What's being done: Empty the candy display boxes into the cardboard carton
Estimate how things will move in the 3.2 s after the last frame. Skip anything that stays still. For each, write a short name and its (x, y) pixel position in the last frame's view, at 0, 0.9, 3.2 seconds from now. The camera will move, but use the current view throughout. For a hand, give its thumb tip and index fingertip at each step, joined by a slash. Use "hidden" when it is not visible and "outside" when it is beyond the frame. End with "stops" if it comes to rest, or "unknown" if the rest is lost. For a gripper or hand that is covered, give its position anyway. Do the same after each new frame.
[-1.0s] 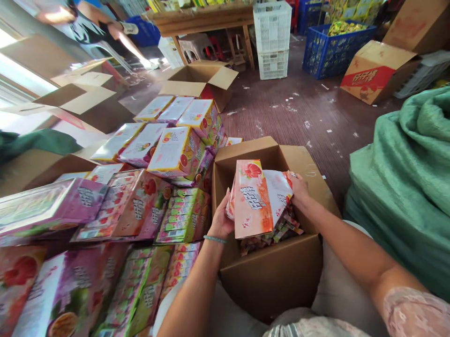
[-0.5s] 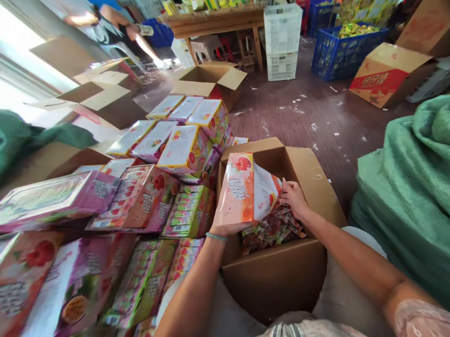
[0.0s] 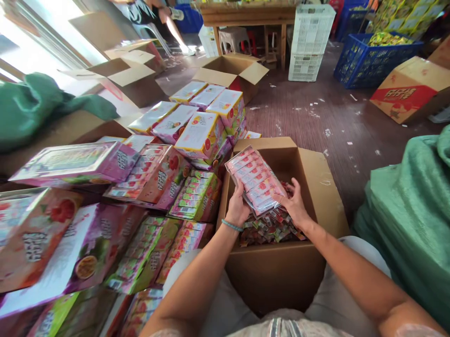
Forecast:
peach-red candy display box: (255, 181) (265, 181) hidden
left hand: (244, 179)/(248, 175) (237, 176)/(249, 174) (368, 221)/(363, 195)

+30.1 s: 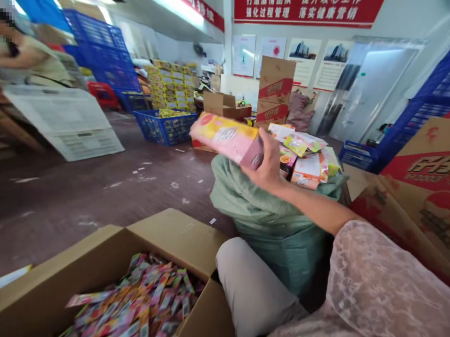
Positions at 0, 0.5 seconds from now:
pink and yellow candy display box: (226, 139) (283, 134)
right hand: (237, 162)/(253, 127) (272, 139)/(265, 129)

